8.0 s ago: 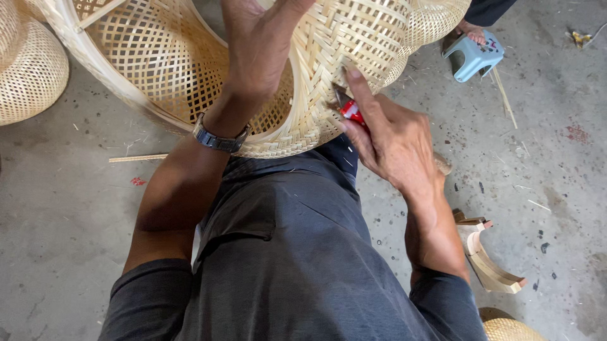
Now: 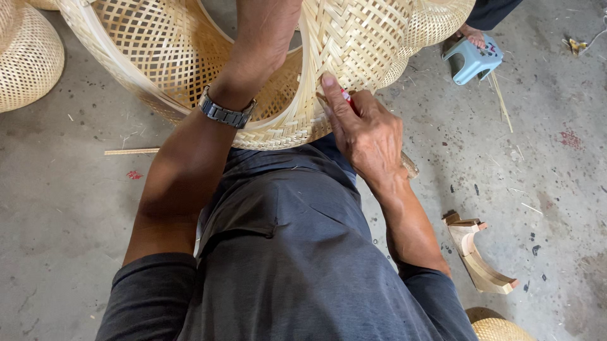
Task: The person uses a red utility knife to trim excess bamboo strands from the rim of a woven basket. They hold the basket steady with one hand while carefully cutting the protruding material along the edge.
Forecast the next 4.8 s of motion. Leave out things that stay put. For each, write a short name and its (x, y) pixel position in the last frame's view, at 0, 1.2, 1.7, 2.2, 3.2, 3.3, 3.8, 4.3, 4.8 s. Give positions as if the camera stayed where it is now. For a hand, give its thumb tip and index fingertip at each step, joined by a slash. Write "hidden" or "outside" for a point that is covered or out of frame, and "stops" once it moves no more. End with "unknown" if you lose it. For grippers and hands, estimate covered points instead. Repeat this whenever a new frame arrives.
large woven bamboo basket: (242, 57) (264, 44) hidden hidden (197, 56) (196, 56) (189, 58) (195, 59) (194, 60)
red utility knife: (347, 99) (379, 107) (394, 99) (369, 96) (334, 69) (332, 75) (322, 87) (317, 86) (312, 90)
right hand: (325, 108)/(325, 73) (356, 98)/(381, 66) (375, 87)/(395, 58) (364, 95)/(365, 72) (335, 72)/(334, 67) (334, 78)/(333, 74) (321, 93)/(325, 88) (319, 94)/(320, 90) (312, 95)/(313, 91)

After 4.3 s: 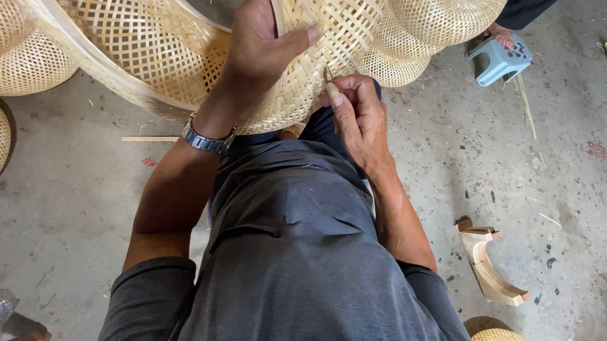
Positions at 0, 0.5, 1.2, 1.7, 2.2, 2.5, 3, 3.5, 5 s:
left hand: (311, 30)/(317, 9) (313, 26)/(317, 11) (312, 30)/(313, 6) (315, 36)/(313, 7) (317, 40)/(313, 11) (316, 42)/(314, 12) (313, 37)/(311, 11) (313, 35)/(310, 17) (299, 53)/(298, 17)

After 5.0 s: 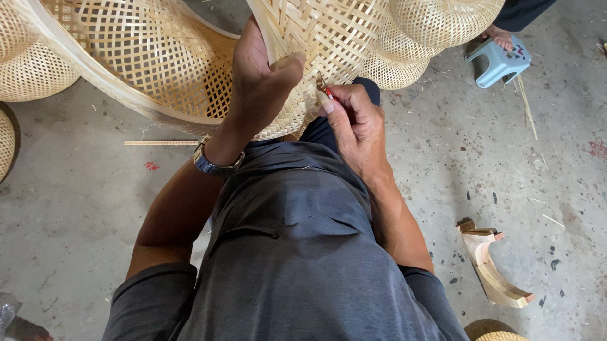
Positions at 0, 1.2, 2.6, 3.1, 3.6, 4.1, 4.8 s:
red utility knife: (329, 95) (329, 89) (333, 85) (330, 87) (350, 92) (348, 88) (357, 75)
left hand: (297, 58)/(295, 23) (311, 49)/(300, 19) (309, 47)/(303, 25) (311, 44)/(306, 20) (311, 47)/(303, 24) stops
right hand: (325, 100)/(326, 93) (324, 97)/(329, 91) (330, 92)/(334, 85) (324, 97)/(332, 84) (333, 97)/(363, 56) (331, 92)/(364, 47) (353, 74)/(354, 49)

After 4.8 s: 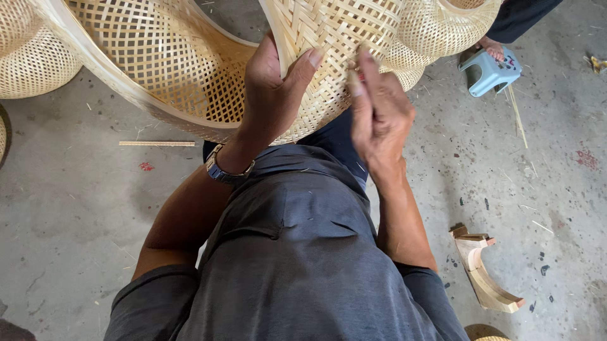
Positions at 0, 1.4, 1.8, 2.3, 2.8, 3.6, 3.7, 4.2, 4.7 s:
large woven bamboo basket: (220, 59) (217, 54) (216, 56) (215, 56) (210, 53) (215, 51) (215, 50) (215, 45) (224, 46)
red utility knife: (360, 78) (340, 92) (341, 89) (339, 87) (342, 97) (347, 87) (346, 86) (402, 75) (396, 91)
left hand: (315, 53)/(310, 33) (317, 47)/(308, 23) (319, 50)/(312, 25) (318, 49)/(309, 26) (311, 39)/(300, 12) (316, 47)/(305, 20) (316, 47)/(306, 20) (290, 19)/outside (313, 16)/outside
right hand: (356, 77)/(359, 53) (333, 98)/(343, 88) (335, 97)/(346, 91) (334, 94)/(340, 90) (332, 102)/(343, 95) (339, 94)/(346, 88) (338, 95)/(347, 88) (396, 72)/(405, 47) (392, 98)/(400, 64)

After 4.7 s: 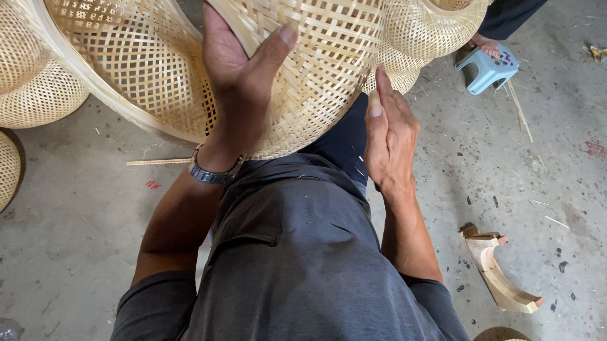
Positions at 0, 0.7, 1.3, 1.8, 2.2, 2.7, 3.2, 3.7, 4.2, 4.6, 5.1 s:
large woven bamboo basket: (209, 64) (229, 66) (225, 65) (225, 66) (218, 63) (200, 57) (214, 56) (221, 62) (224, 64) (222, 66) (219, 72)
red utility knife: (380, 95) (357, 103) (346, 122) (356, 116) (354, 120) (347, 125) (369, 113) (367, 115) (369, 117) (356, 121) (356, 120)
left hand: (290, 31)/outside (277, 50)/outside (252, 48)/outside (253, 51)/outside (276, 50)/(251, 8) (266, 36)/(239, 2) (257, 48)/(236, 7) (261, 55)/(244, 12) (266, 59)/(251, 21) (285, 65)/(266, 32) (281, 66)/(268, 37)
right hand: (376, 101)/(383, 68) (347, 109)/(357, 85) (334, 125)/(344, 98) (350, 121)/(369, 90) (349, 125)/(369, 91) (340, 130)/(358, 98) (334, 119)/(353, 84) (329, 107)/(346, 90) (331, 109)/(348, 91) (321, 114)/(335, 89) (320, 111)/(331, 91)

